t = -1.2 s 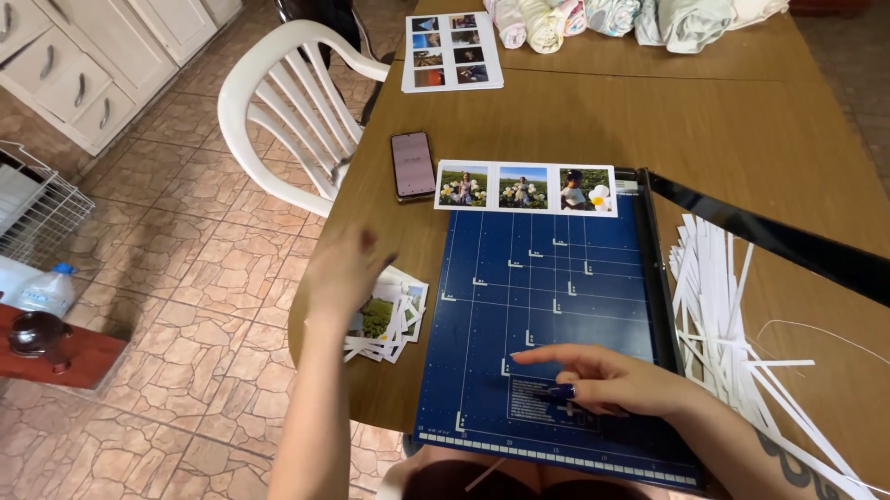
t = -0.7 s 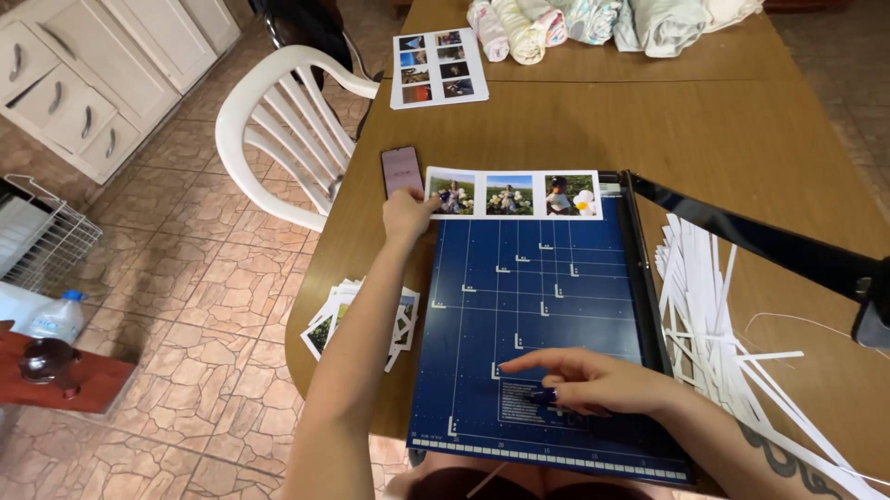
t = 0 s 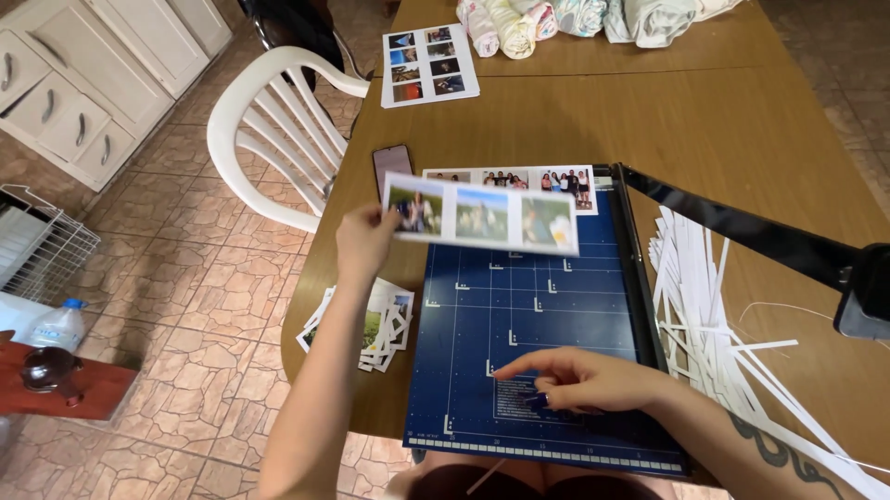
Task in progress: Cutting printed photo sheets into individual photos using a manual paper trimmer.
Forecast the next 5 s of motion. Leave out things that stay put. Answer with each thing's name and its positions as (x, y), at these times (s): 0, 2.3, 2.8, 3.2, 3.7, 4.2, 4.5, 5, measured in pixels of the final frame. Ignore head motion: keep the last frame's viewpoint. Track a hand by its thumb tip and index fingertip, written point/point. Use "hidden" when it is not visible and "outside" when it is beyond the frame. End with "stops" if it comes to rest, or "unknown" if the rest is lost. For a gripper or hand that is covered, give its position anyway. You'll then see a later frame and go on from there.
strip of flower-field photos: (481, 215) (600, 293) (601, 292) (601, 291) (610, 301) stops
black paper trimmer blade arm: (758, 233) hidden hidden (763, 252) stops
left hand: (396, 213)/(399, 228) (535, 316)/(545, 279) (533, 316)/(545, 278) (537, 318)/(546, 278) stops

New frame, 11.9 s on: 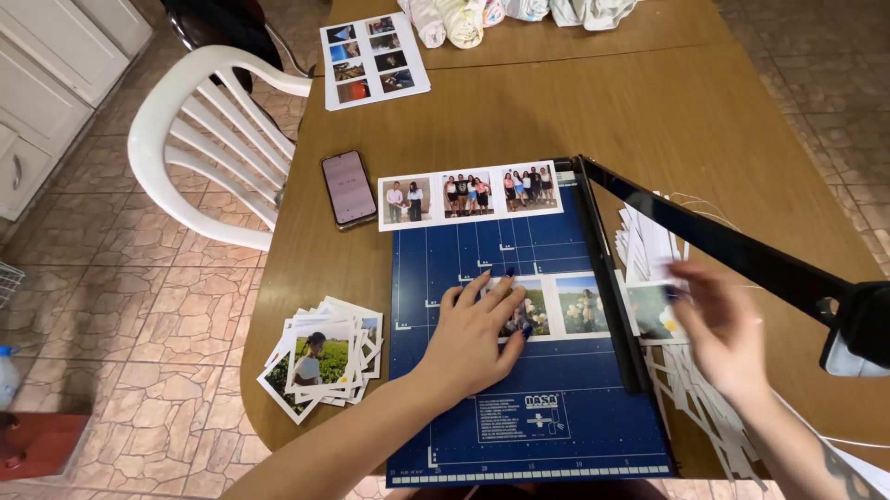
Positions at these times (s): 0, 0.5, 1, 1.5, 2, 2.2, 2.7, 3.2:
right hand: (684, 303)/(685, 273) (638, 305)/(627, 287) stops

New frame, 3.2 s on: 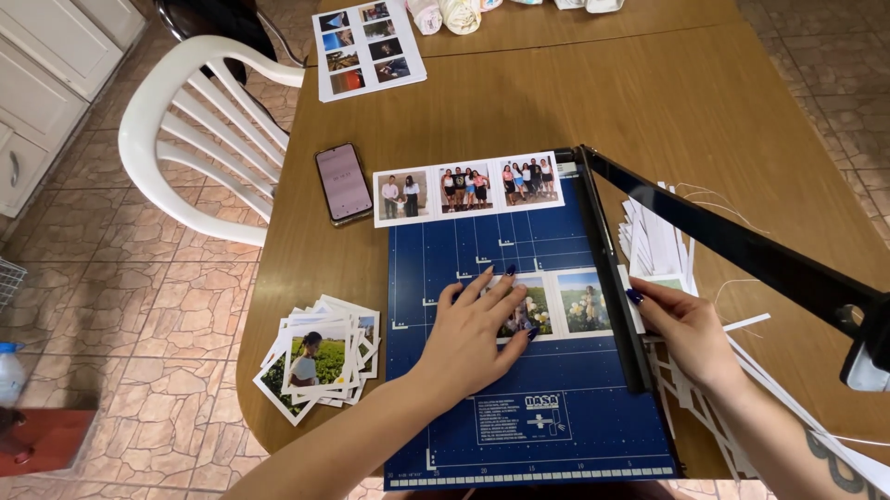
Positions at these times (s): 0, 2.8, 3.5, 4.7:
strip of flower-field photos: (584, 301) (585, 302) (582, 303) (554, 306)
black paper trimmer blade arm: (737, 246) hidden (646, 348) hidden

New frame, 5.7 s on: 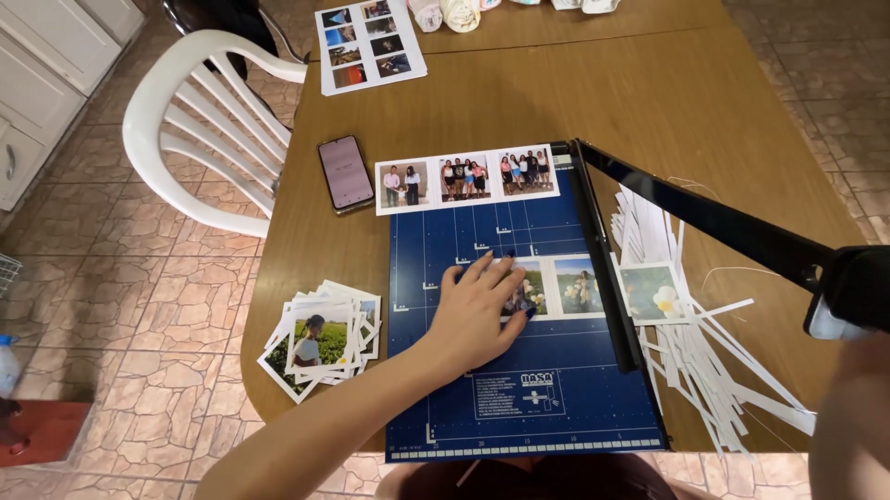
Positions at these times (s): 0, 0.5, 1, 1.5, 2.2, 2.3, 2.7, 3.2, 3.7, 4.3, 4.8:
strip of flower-field photos: (552, 287) (576, 292) (615, 294) stops
left hand: (521, 313)/(523, 273) (566, 317)/(557, 275) (577, 320)/(572, 274) stops

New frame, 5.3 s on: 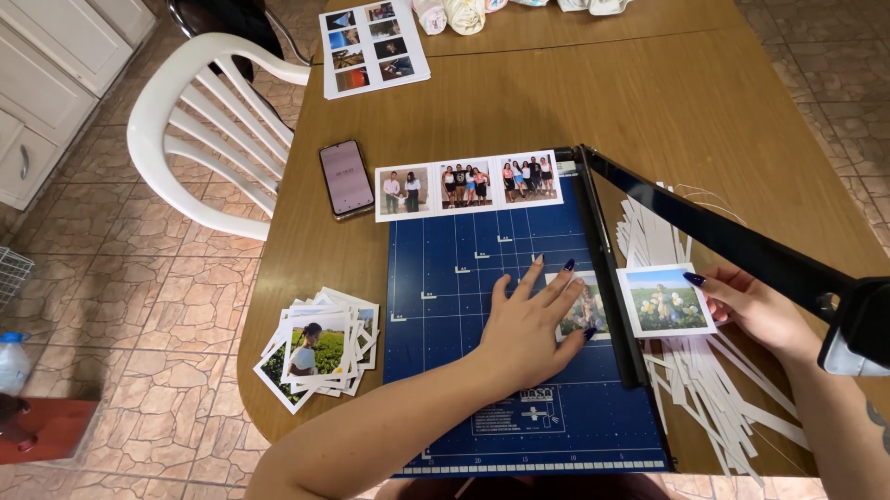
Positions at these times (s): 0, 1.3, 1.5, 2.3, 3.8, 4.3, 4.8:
black paper trimmer blade arm: (729, 237) (729, 237) (729, 237) (729, 237) (736, 238) (667, 330) (648, 336)
right hand: (703, 282)/(696, 296) (700, 282)/(695, 297) (704, 281)/(696, 294) (710, 276)/(701, 275) (837, 354)/(871, 263) outside outside

